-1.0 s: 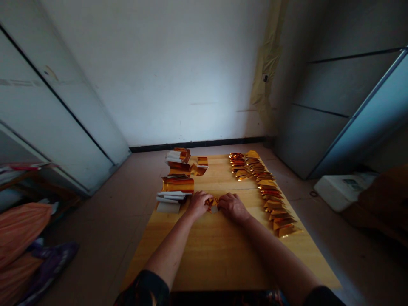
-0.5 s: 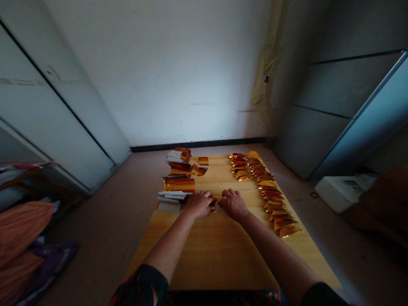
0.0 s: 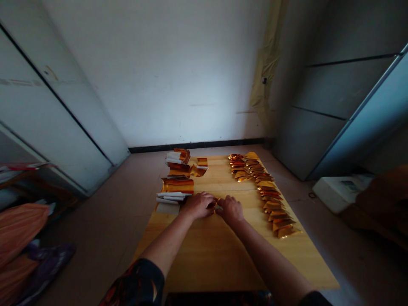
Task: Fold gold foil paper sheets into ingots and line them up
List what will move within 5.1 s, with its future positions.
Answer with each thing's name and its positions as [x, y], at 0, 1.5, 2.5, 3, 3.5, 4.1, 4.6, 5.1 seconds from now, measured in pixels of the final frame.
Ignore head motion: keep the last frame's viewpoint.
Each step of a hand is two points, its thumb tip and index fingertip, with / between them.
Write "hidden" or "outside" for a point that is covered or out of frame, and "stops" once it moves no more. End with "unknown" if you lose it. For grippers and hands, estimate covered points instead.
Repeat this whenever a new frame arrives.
right hand: [218, 208]/[220, 203] [219, 216]/[221, 215] [226, 205]/[226, 206] [225, 207]/[224, 209] [222, 210]/[225, 209] [221, 209]/[225, 208] [224, 209]/[225, 210] [228, 203]/[226, 202]

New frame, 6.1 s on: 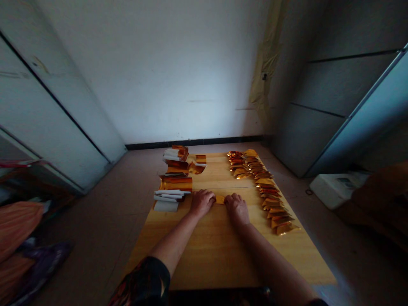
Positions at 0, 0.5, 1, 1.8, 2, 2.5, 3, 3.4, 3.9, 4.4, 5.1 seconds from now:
left hand: [213, 198]/[214, 199] [217, 205]/[216, 203] [216, 202]/[214, 205] [214, 201]/[214, 204] [214, 202]/[213, 205] [214, 211]/[217, 206] [212, 214]/[217, 207] [210, 215]/[216, 208] [210, 216]/[216, 209] [210, 217]/[215, 210] [209, 217]/[213, 211]
right hand: [227, 201]/[225, 202] [228, 200]/[226, 202] [223, 203]/[225, 203] [222, 201]/[223, 203] [222, 202]/[224, 205] [226, 210]/[225, 211] [225, 210]/[224, 212] [226, 211]/[222, 209] [224, 212]/[222, 212] [220, 213]/[218, 211] [227, 205]/[224, 208]

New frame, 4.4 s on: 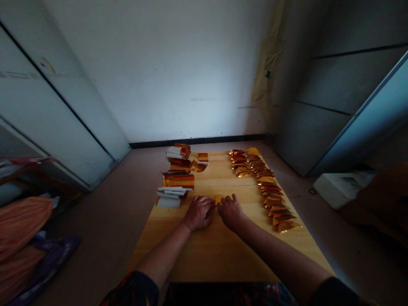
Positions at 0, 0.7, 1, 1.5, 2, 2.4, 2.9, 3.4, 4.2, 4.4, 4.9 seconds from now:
left hand: [212, 214]/[216, 207] [211, 214]/[215, 208] [211, 214]/[216, 209] [211, 213]/[215, 209] [212, 214]/[215, 210] [212, 212]/[215, 208] [216, 202]/[218, 197] [215, 200]/[218, 197] [212, 199]/[214, 202] stops
right hand: [222, 210]/[220, 209] [229, 203]/[225, 206] [223, 201]/[224, 201] [224, 202]/[225, 198] [237, 198]/[234, 198] [231, 201]/[226, 195] [229, 200]/[225, 194] [225, 201]/[223, 194] [226, 200]/[223, 199] [225, 199]/[224, 201] [227, 198]/[226, 200]

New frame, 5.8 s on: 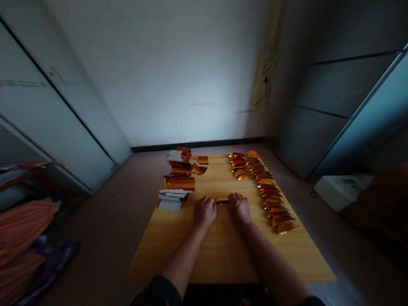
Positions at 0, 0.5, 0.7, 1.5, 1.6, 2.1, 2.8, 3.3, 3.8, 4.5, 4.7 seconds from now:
gold foil paper ingot: [222, 201] [236, 187] [245, 185] [246, 178] stops
left hand: [213, 204]/[213, 206] [225, 190]/[224, 193] [234, 187]/[233, 190] [238, 181]/[238, 184] [237, 181]/[237, 183] [239, 182]/[238, 184] [236, 180]/[235, 181] [235, 183]/[235, 184] [193, 193]/[193, 192] [190, 190]/[190, 192] [191, 191]/[191, 195]
right hand: [232, 200]/[229, 200] [233, 215]/[231, 216] [231, 220]/[229, 218] [230, 222]/[229, 220] [231, 222]/[229, 220] [231, 222]/[229, 220] [229, 222]/[229, 220] [231, 222]/[229, 220] [234, 213]/[235, 215] stops

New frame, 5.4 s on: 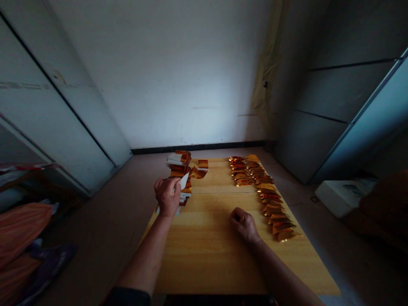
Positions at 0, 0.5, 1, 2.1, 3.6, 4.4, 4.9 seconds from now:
white-backed gold foil sheet: [182, 182] [214, 203] [221, 224] [223, 221] [220, 210] stops
left hand: [179, 182]/[181, 182] [204, 201]/[202, 202] [209, 231]/[216, 224] [218, 238]/[221, 230] [214, 216]/[216, 208] [214, 215]/[215, 206] [214, 215]/[215, 211]
right hand: [233, 219]/[234, 221] [225, 200]/[223, 197] [226, 207]/[223, 199] [224, 204]/[222, 200] [229, 205]/[228, 204] [231, 206]/[230, 203] [225, 215]/[227, 202]

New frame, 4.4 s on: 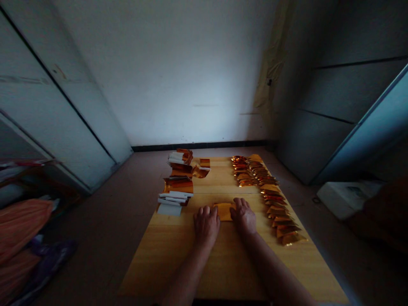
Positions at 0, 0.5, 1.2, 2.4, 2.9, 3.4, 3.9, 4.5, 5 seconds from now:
left hand: [216, 216]/[217, 206] [216, 216]/[217, 212] [216, 215]/[216, 213] [216, 212]/[216, 215] [216, 209]/[215, 210] [214, 209]/[214, 211] [216, 204]/[213, 206] stops
right hand: [234, 207]/[233, 203] [227, 215]/[230, 203] [238, 221]/[234, 204] [234, 213]/[232, 216] [231, 208]/[231, 212] [234, 210]/[231, 211] [234, 206]/[233, 202] [233, 205]/[233, 205] [235, 207]/[233, 207]

